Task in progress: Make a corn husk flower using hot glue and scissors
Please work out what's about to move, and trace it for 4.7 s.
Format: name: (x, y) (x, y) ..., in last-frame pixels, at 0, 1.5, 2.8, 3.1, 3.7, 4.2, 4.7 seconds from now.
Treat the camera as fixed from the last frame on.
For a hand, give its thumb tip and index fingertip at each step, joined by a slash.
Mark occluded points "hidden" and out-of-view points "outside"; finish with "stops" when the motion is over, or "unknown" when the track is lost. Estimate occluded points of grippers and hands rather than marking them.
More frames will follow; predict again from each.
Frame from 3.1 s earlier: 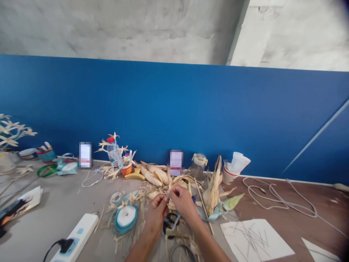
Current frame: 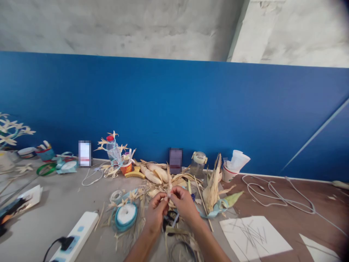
small corn husk flower: (168, 192) (163, 187) (169, 190) (169, 190) (170, 191) (170, 190) (167, 189)
left hand: (168, 196)/(169, 200) (164, 191)/(163, 196) (171, 195)/(170, 197) (171, 196)/(169, 200) (172, 196)/(170, 200) (171, 196)/(170, 200) (168, 194)/(166, 198)
right hand: (170, 194)/(171, 197) (183, 176)/(178, 170) (171, 195)/(169, 194) (169, 195)/(170, 196) (170, 195)/(171, 196) (173, 193)/(171, 195) (180, 191)/(177, 197)

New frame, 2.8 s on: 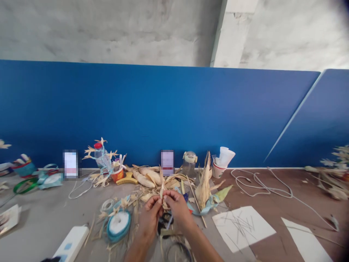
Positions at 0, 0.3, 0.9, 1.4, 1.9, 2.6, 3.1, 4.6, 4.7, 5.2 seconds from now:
small corn husk flower: (162, 193) (162, 193) (163, 193) (163, 192) (160, 192) (156, 191) (160, 193) (158, 192) (160, 193) (154, 191)
left hand: (163, 198)/(163, 200) (164, 199)/(163, 203) (164, 199)/(163, 202) (164, 198)/(163, 203) (161, 197)/(159, 201) (158, 195)/(157, 199) (161, 198)/(163, 198) (159, 197)/(160, 198) (160, 198)/(161, 199) (156, 196)/(155, 196)
right hand: (164, 197)/(162, 197) (162, 198)/(163, 198) (163, 197)/(164, 199) (166, 195)/(165, 198) (173, 192)/(170, 199) (202, 176)/(199, 177) (166, 202)/(167, 209) (165, 199)/(166, 205) (162, 199)/(164, 204) (167, 200)/(171, 206)

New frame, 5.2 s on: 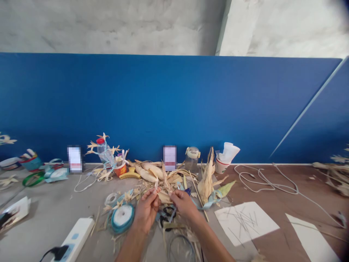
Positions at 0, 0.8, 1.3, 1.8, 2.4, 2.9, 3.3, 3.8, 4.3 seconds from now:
blue hot glue gun: (187, 193) (184, 201) (190, 199) (188, 198) (182, 198) (180, 199) (179, 200) (179, 202) (179, 203)
right hand: (170, 195)/(173, 201) (191, 218)/(189, 203) (194, 207)/(191, 199) (180, 204)/(180, 205) (177, 208)/(178, 205) (178, 205)/(178, 205) (177, 206)/(177, 206) (176, 208)/(177, 211) (175, 209)/(177, 211)

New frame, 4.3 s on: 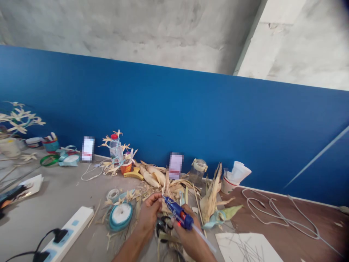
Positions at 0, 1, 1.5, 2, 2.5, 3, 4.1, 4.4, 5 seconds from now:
blue hot glue gun: (179, 213) (179, 213) (181, 213) (179, 214) (185, 211) (181, 214) (183, 213) (190, 209) (185, 227)
right hand: (175, 218)/(176, 221) (175, 217)/(177, 223) (176, 216)/(176, 221) (174, 218)/(176, 225) (179, 215)/(181, 220) (176, 219)/(178, 223) (178, 217)/(180, 221) (184, 211)/(187, 212) (192, 220)/(186, 213)

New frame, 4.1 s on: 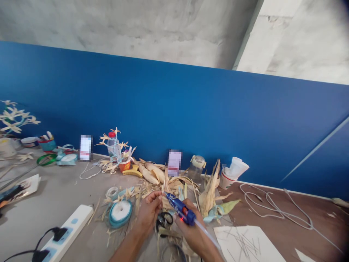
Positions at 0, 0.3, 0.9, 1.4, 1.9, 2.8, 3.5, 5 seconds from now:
blue hot glue gun: (182, 209) (188, 205) (184, 223) stops
left hand: (165, 196)/(163, 194) (164, 196)/(162, 194) (163, 196)/(162, 194) (165, 197)/(165, 195) (162, 195)/(161, 194) (158, 193)/(156, 192) (163, 196)/(163, 195) (167, 201)/(165, 200)
right hand: (177, 213)/(179, 217) (183, 207)/(185, 208) (191, 215)/(185, 209) (168, 193)/(165, 196) (189, 184)/(187, 190) (191, 180)/(189, 186) (160, 196)/(160, 197) (169, 198)/(169, 193)

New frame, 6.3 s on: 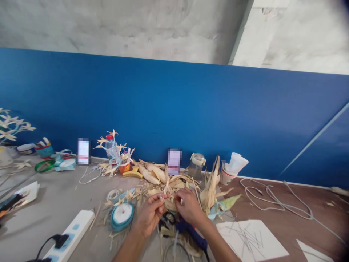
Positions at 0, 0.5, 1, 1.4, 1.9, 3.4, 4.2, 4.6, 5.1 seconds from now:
small corn husk flower: (165, 192) (168, 196) (169, 196) (168, 197) (168, 199) (167, 201) (170, 198) (169, 199) (167, 197)
thin corn husk strip: (181, 201) (175, 200) (174, 200) (174, 197) (172, 198) hidden hidden hidden hidden
left hand: (166, 199)/(164, 198) (170, 202)/(168, 201) (170, 202)/(169, 202) (170, 202)/(169, 201) (172, 202)/(170, 201) (172, 202)/(168, 207) (171, 200)/(170, 207) (171, 201)/(168, 208) (169, 199)/(168, 206)
right hand: (178, 200)/(175, 203) (177, 200)/(174, 203) (174, 202)/(171, 202) (175, 195)/(175, 198) (175, 196)/(172, 200) (172, 200)/(168, 202) (169, 199)/(170, 201) (169, 200)/(170, 202) (169, 196)/(170, 202)

